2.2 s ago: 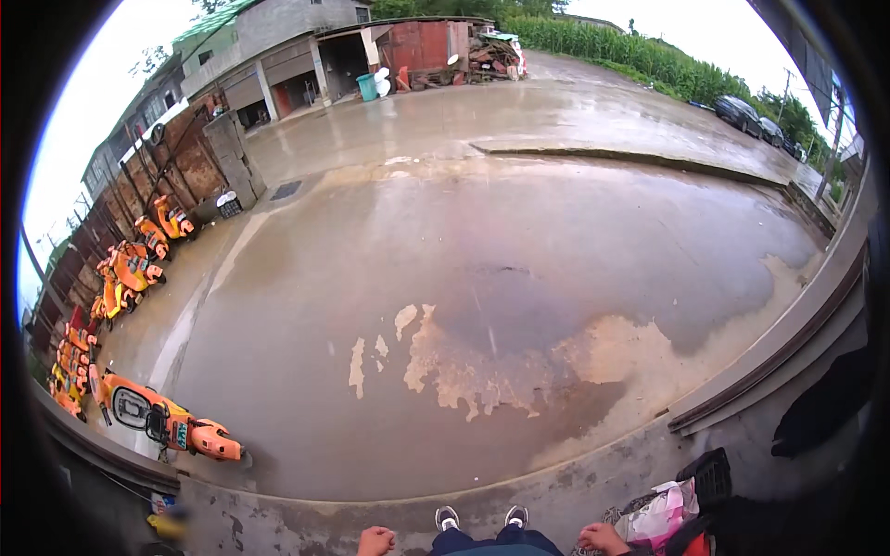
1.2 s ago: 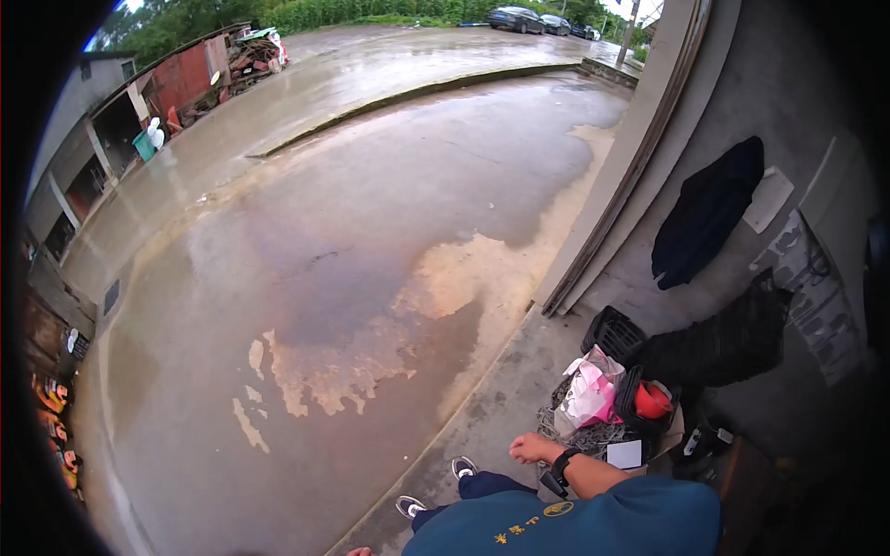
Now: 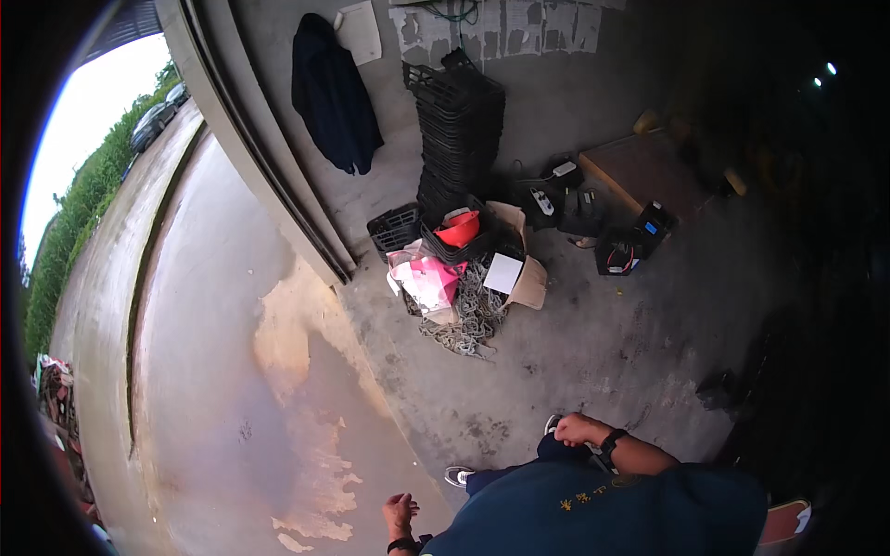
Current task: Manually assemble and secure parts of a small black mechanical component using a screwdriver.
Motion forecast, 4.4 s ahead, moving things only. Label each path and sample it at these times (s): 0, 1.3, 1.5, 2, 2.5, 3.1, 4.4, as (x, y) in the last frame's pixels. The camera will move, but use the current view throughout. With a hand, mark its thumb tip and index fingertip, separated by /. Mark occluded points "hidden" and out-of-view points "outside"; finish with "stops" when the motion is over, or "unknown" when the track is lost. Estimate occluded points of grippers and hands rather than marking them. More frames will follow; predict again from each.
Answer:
left hand: (408, 495)/(408, 495) (633, 273)/(626, 276) (672, 249)/(666, 253) (676, 248)/(673, 251) (712, 209)/(711, 211) (727, 199)/(725, 202) (745, 189)/(744, 192)
right hand: (556, 437)/(557, 440) (707, 382)/(703, 387) (713, 373)/(710, 376) (753, 298)/(752, 300) (767, 287)/(765, 290) (778, 250)/(777, 251) (769, 186)/(768, 187)

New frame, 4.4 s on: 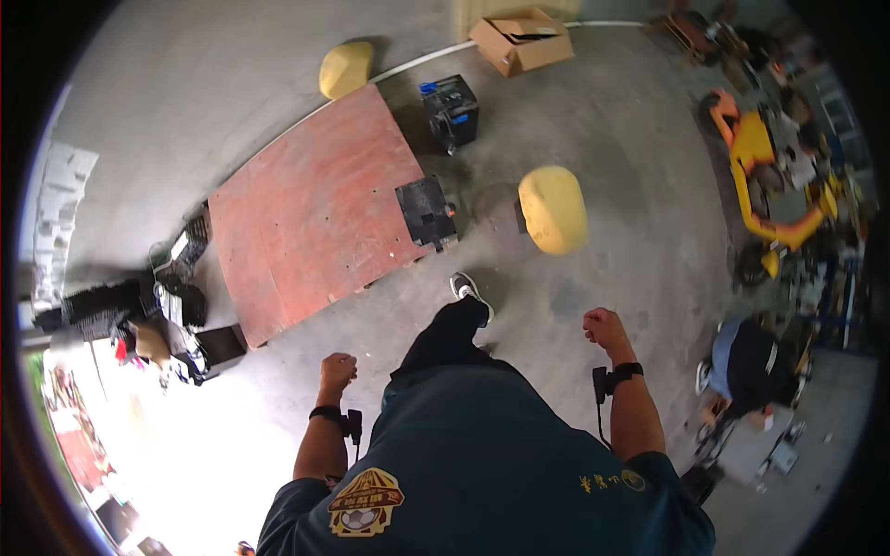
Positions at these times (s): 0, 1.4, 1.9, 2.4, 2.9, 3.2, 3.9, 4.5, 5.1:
left hand: (354, 359)/(354, 361) (442, 235)/(444, 236) (442, 214)/(438, 221) (447, 206)/(447, 224) (453, 213)/(447, 219) stops
right hand: (584, 323)/(582, 323) (429, 188)/(426, 191) (428, 191)/(423, 194) (425, 186)/(419, 189) (424, 190)/(418, 193) (422, 192)/(416, 195) (419, 186)/(414, 189) stops

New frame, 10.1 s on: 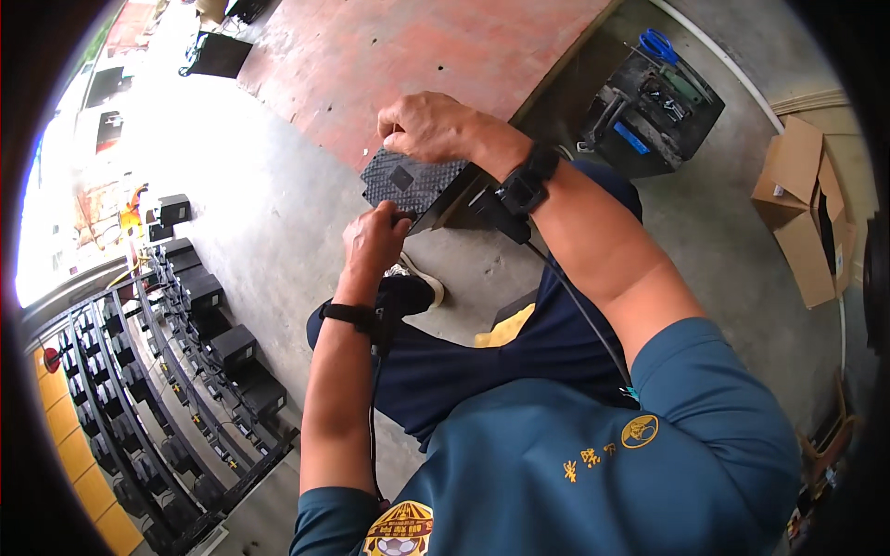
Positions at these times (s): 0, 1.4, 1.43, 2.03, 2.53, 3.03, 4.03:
left hand: (405, 222)/(395, 215) (409, 217)/(396, 212) (407, 216)/(393, 213) (409, 219)/(391, 210) (406, 234)/(393, 213) (384, 207)/(374, 191) (377, 195)/(369, 179)
right hand: (387, 144)/(389, 136) (389, 146)/(392, 137) (389, 146)/(392, 137) (388, 153)/(391, 145) (394, 207)/(385, 200) (415, 222)/(396, 223) (416, 225)/(391, 219)

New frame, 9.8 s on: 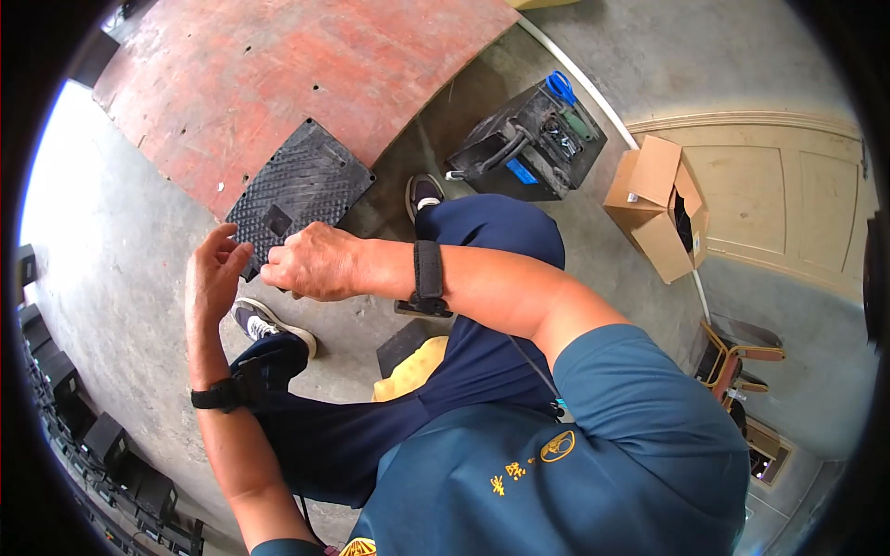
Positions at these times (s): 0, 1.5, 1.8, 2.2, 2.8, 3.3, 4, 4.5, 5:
right hand: (292, 282)/(284, 274) (305, 281)/(282, 284) (312, 278)/(287, 274) (299, 282)/(285, 278) (303, 284)/(281, 278) (299, 286)/(289, 274) (303, 287)/(290, 274) (299, 284)/(287, 277) (299, 279)/(289, 281)

